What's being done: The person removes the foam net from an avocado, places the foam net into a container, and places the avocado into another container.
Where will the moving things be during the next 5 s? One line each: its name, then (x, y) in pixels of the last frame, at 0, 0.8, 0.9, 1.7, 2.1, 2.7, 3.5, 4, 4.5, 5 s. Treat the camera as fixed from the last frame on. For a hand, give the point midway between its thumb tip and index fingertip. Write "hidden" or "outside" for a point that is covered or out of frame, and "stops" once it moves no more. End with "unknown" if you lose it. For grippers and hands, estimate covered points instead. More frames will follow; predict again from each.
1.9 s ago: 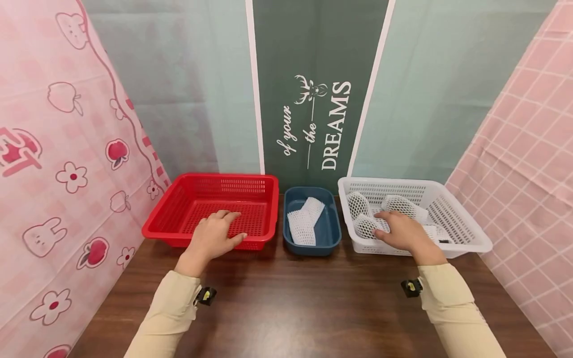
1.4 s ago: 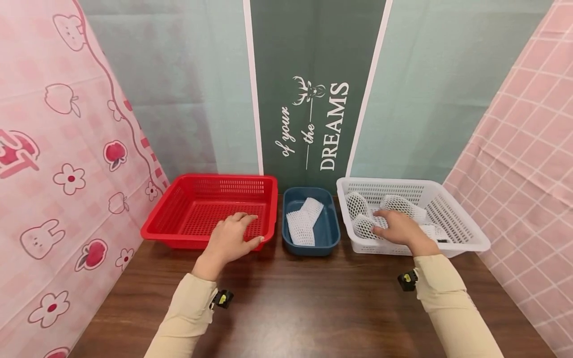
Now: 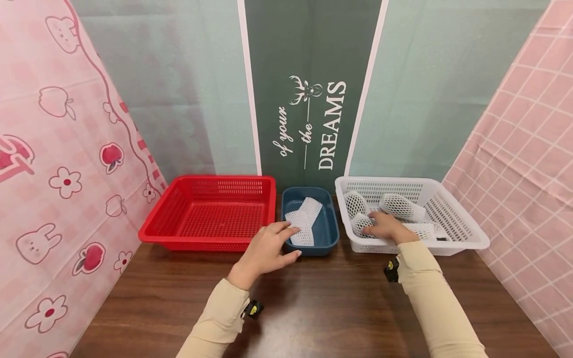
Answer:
dark green avocado: (362, 225) (362, 224) (361, 224) (365, 213) (366, 209) (364, 206) (341, 217) (329, 228) (319, 240) (311, 253)
white foam net sleeve: (362, 225) (362, 224) (361, 224) (365, 213) (366, 209) (364, 206) (341, 217) (329, 228) (319, 240) (311, 253)
left hand: (304, 244) (319, 268) (319, 270) (314, 259) (313, 250) (304, 252) (282, 255) (277, 262) (271, 267) (265, 269)
right hand: (373, 224) (373, 231) (374, 230) (374, 216) (375, 211) (371, 207) (348, 218) (334, 230) (322, 242) (315, 254)

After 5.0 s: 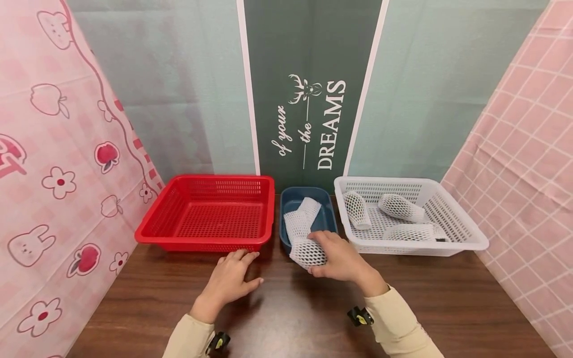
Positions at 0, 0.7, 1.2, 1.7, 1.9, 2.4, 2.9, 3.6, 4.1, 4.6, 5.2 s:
dark green avocado: (311, 255) (302, 267) (297, 271) (298, 279) (298, 279) (298, 279) (298, 279) (300, 277) stops
white foam net sleeve: (311, 255) (302, 267) (297, 271) (301, 279) (301, 279) (301, 279) (301, 279) (303, 277) stops
left hand: (264, 271) (256, 275) (254, 279) (256, 275) (257, 277) (267, 282) (276, 279) (283, 279) (288, 274) (295, 278) (295, 279)
right hand: (315, 256) (307, 271) (303, 274) (304, 268) (303, 271) (309, 279) (319, 281) (321, 279) stops

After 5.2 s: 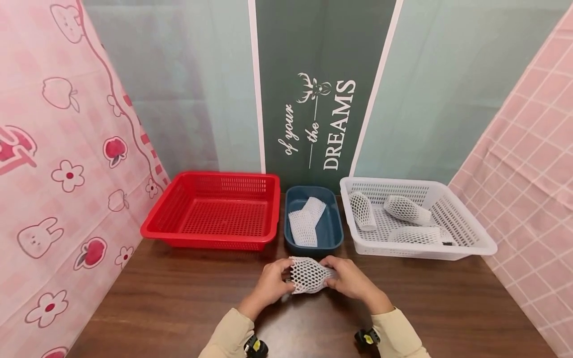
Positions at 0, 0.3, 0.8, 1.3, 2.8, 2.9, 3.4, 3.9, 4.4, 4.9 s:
dark green avocado: (306, 274) (306, 275) (304, 275) (300, 273) (286, 275) (286, 274) (287, 276) (282, 272) (274, 269) (267, 271)
white foam net sleeve: (311, 274) (311, 275) (312, 275) (314, 273) (315, 274) (314, 274) (311, 275) (319, 272) (327, 271) (327, 262)
left hand: (299, 279) (300, 280) (299, 278) (297, 277) (293, 279) (294, 279) (297, 281) (289, 277) (282, 275) (274, 276)
right hand: (328, 278) (330, 278) (333, 278) (337, 277) (331, 276) (328, 276) (326, 279) (335, 274) (342, 272) (340, 261)

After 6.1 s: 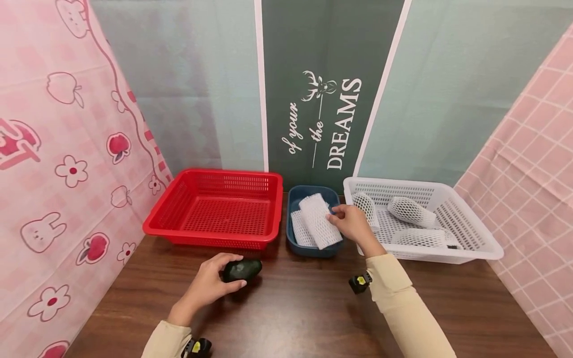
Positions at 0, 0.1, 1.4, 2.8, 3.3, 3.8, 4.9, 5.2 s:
dark green avocado: (242, 270) (240, 269) (234, 260) (246, 227) (190, 221) stops
left hand: (248, 275) (246, 274) (238, 264) (242, 225) (249, 230) (268, 240) (297, 248) (304, 249)
right hand: (338, 216) (338, 213) (319, 235) (293, 240) (300, 241) (320, 241) (358, 233) (374, 229)

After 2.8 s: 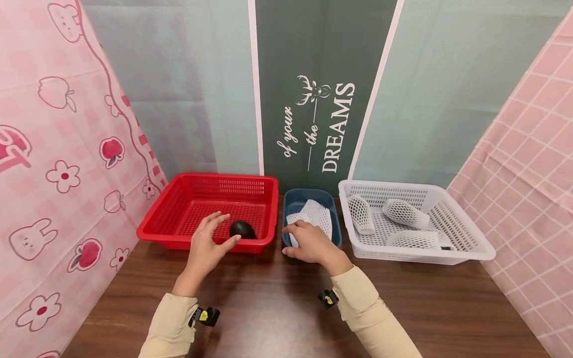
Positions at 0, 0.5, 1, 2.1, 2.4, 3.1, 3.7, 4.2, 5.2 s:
dark green avocado: (242, 231) (185, 225) stops
avocado in white foam net: (414, 240) (414, 240) (414, 240) (414, 240) (414, 240) (414, 240) (414, 240) (398, 239) (400, 237)
left hand: (237, 229) (244, 233) (264, 243) (293, 251) (299, 252) (313, 257) (323, 265) (332, 273) (333, 286)
right hand: (289, 243) (295, 244) (315, 244) (353, 236) (369, 231) (393, 231) (408, 234) (413, 238) unknown

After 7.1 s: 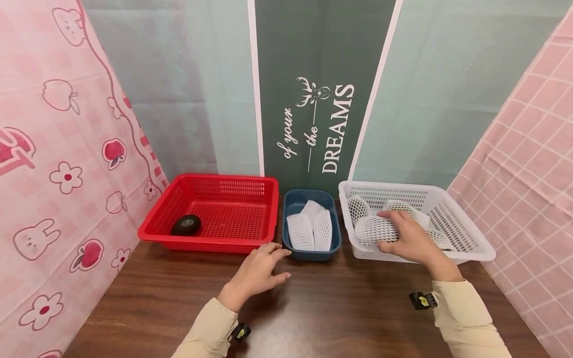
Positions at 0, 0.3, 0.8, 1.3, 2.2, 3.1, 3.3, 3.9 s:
avocado in white foam net: (378, 231) (369, 234) (352, 239) (339, 247) (317, 264) (303, 273) (305, 273) (309, 278)
left hand: (295, 267) (289, 270) (279, 272) (272, 273) (261, 274) (250, 278) stops
right hand: (387, 231) (378, 236) (360, 241) (346, 249) (323, 266) (309, 276) (310, 275) (321, 273)

